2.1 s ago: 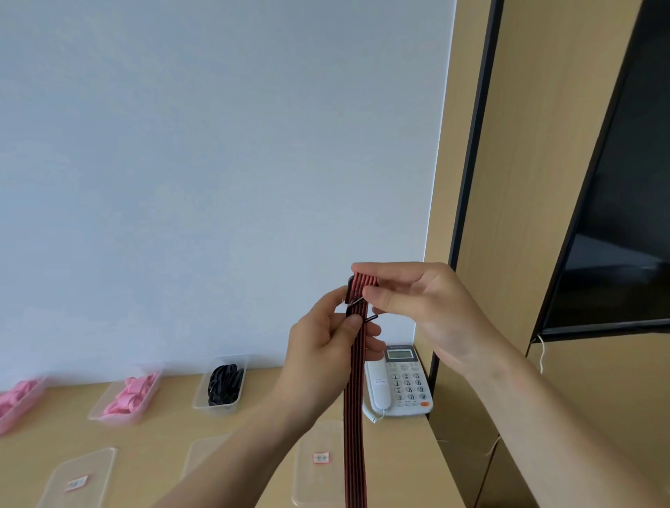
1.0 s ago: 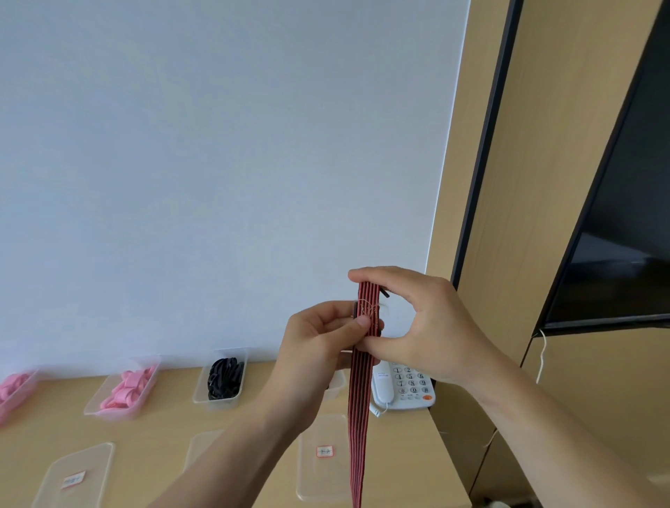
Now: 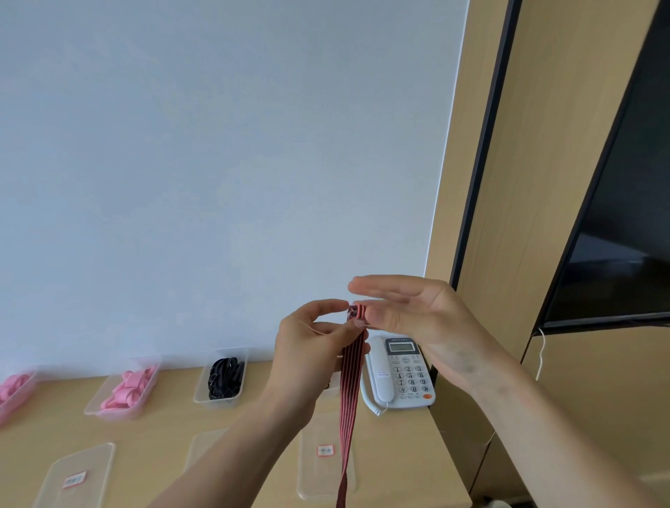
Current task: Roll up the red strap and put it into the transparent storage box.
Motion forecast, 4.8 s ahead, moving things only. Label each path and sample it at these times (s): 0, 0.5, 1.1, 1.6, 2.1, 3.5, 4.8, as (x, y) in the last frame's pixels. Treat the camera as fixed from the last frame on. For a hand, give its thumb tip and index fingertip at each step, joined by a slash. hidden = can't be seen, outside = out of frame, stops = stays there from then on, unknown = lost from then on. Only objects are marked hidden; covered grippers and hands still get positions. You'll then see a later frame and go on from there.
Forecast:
red striped strap with hooks: (353, 356) (362, 345) (366, 337) (362, 344) (370, 345) (375, 357) (359, 363)
left hand: (357, 321)/(349, 310) (355, 310)/(374, 331) (365, 325)/(370, 329) (363, 318)/(364, 328) (365, 315)/(379, 326) (367, 329)/(383, 345) (360, 333)/(353, 316)
right hand: (365, 317)/(354, 286) (360, 350)/(358, 280) (374, 294)/(366, 281) (373, 315)/(366, 282) (371, 326)/(363, 278) (379, 363)/(372, 287) (376, 324)/(364, 295)

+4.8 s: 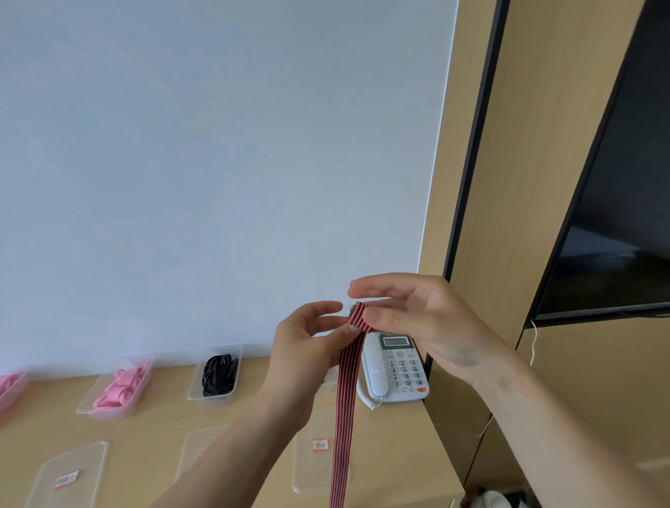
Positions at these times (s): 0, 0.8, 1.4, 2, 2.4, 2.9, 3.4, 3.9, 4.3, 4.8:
red striped strap with hooks: (350, 356) (357, 347) (352, 352) (360, 355) (355, 363) (361, 349) (360, 354) (346, 357) (348, 346) (348, 339)
left hand: (351, 326)/(344, 310) (355, 312)/(354, 288) (353, 320)/(354, 289) (360, 347)/(362, 317) (355, 326)/(348, 315) (362, 307)/(377, 327) (362, 330)/(368, 330) (345, 326)/(325, 302) (333, 323)/(357, 336) (342, 311)/(359, 318)
right hand: (366, 316)/(354, 287) (368, 300)/(365, 275) (361, 307)/(357, 286) (372, 292)/(362, 288) (373, 335)/(358, 285) (358, 357)/(353, 277) (366, 299)/(363, 276) (352, 318)/(341, 289) (348, 345)/(348, 279) (353, 296)/(348, 272)

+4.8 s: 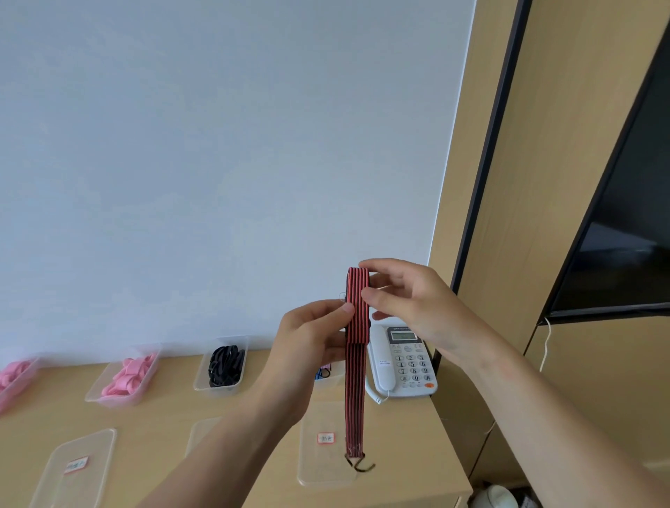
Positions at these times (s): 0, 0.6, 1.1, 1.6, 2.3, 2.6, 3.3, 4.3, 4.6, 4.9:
red striped strap with hooks: (357, 335) (357, 336) (368, 342) (360, 338) (363, 330) (361, 338) (299, 348) (302, 332) (309, 329) (312, 335)
left hand: (351, 307)/(369, 314) (349, 334)/(351, 313) (359, 335)/(365, 330) (362, 325)/(369, 308) (353, 321)/(369, 330) (350, 306)/(361, 306) (305, 326)/(305, 321) (296, 371)/(296, 364) (298, 365)/(295, 363) (302, 370)/(299, 362)
right hand: (363, 291)/(358, 265) (376, 276)/(379, 272) (366, 342)/(363, 276) (355, 341)/(358, 275) (366, 311)/(367, 270) (364, 330)/(365, 305) (319, 349)/(326, 359) (315, 365)/(316, 353) (318, 370)/(308, 360) (323, 377)/(309, 368)

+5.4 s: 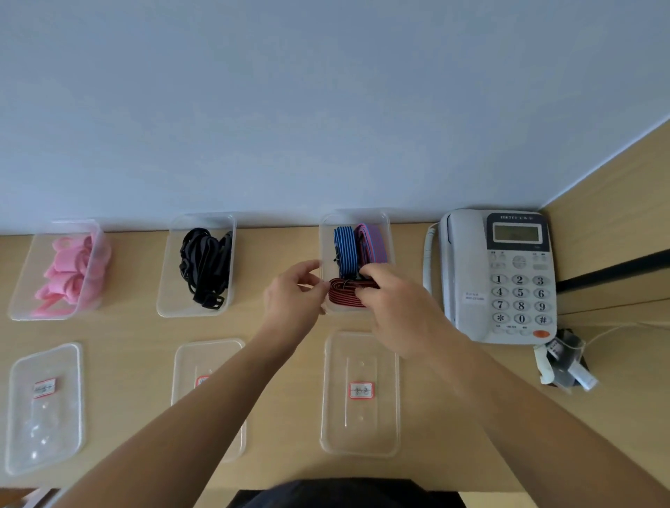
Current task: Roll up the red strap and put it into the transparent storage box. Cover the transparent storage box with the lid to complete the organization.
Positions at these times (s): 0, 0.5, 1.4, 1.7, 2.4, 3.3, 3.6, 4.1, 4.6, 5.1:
red striped strap with hooks: (349, 292) (334, 299) stops
transparent lid with label: (360, 394) (355, 391) (355, 261) (355, 260) (353, 274) (352, 280) (354, 272) (353, 257) stops
transparent lid with label: (207, 393) (207, 393) (207, 393) (207, 393) (207, 393) (207, 393) (207, 393) (207, 393) (207, 393) (168, 397)
left hand: (323, 281)/(319, 259) (294, 324)/(297, 306) (313, 253)/(316, 255) (322, 249)/(323, 250) (321, 270)/(316, 268) (317, 267)/(325, 225) (316, 266)/(323, 222) (321, 242)/(310, 237) (152, 325)/(152, 310) (101, 343)/(107, 326)
right hand: (379, 304)/(364, 296) (315, 397)/(355, 351) (323, 269)/(350, 248) (320, 264)/(351, 236) (310, 285)/(348, 252) (327, 277)/(354, 237) (308, 304)/(352, 250) (309, 286)/(349, 236) (207, 383)/(241, 349) (133, 417)/(171, 368)

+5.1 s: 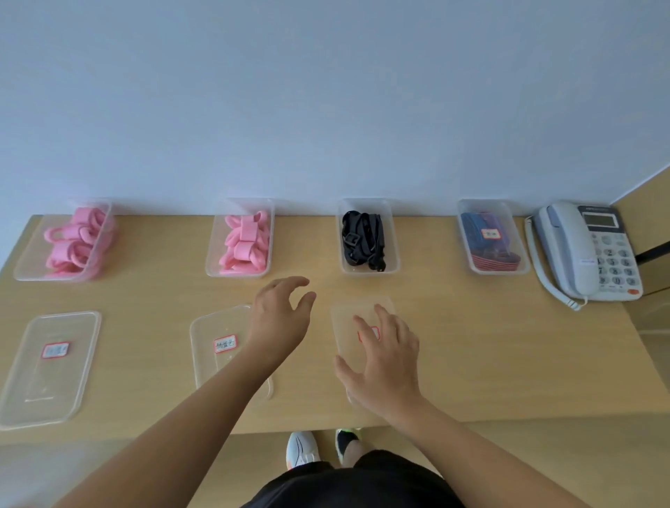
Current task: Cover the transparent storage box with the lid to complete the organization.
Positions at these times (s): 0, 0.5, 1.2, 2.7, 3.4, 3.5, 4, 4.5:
transparent lid with label: (365, 340) (366, 237) (364, 250) (372, 238) stops
transparent lid with label: (229, 354) (229, 354) (229, 354) (223, 361) (218, 282) (227, 256) (245, 240) (242, 250)
left hand: (309, 293)/(307, 281) (335, 217)/(341, 223) (338, 235)/(338, 204) (194, 281)/(190, 266) (150, 263)/(155, 257) (158, 242)/(166, 244) (217, 227)/(217, 238) (215, 237)/(219, 206)
right hand: (337, 358)/(355, 321) (334, 234)/(361, 207) (348, 239)/(359, 215) (235, 320)/(248, 300) (172, 279)/(213, 252) (182, 250)/(223, 223) (206, 237)/(244, 210) (203, 252)/(239, 216)

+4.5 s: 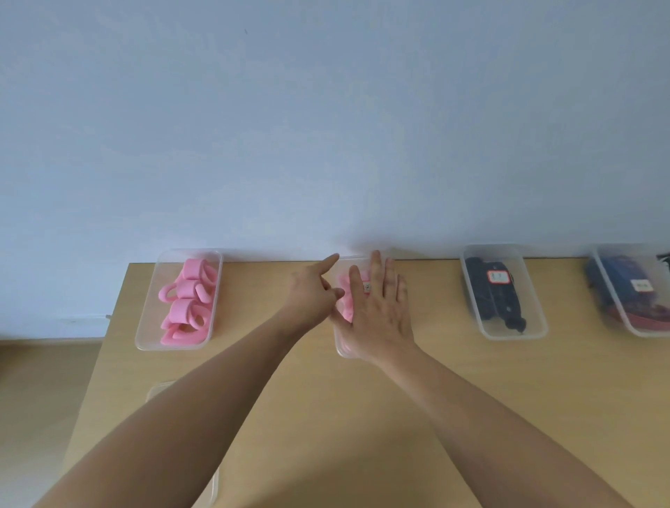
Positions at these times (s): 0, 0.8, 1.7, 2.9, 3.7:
transparent lid with label: (366, 305) (363, 294) stops
transparent lid with label: (181, 440) (181, 440) (187, 432) (197, 296) (196, 296)
left hand: (336, 291)/(334, 253) (331, 272)/(317, 262) (74, 392)/(83, 375) (157, 289)/(159, 255) (160, 289)/(162, 255)
right hand: (329, 309)/(358, 265) (322, 323)/(357, 270) (125, 463)/(166, 405) (138, 308)/(184, 270) (134, 330)/(188, 280)

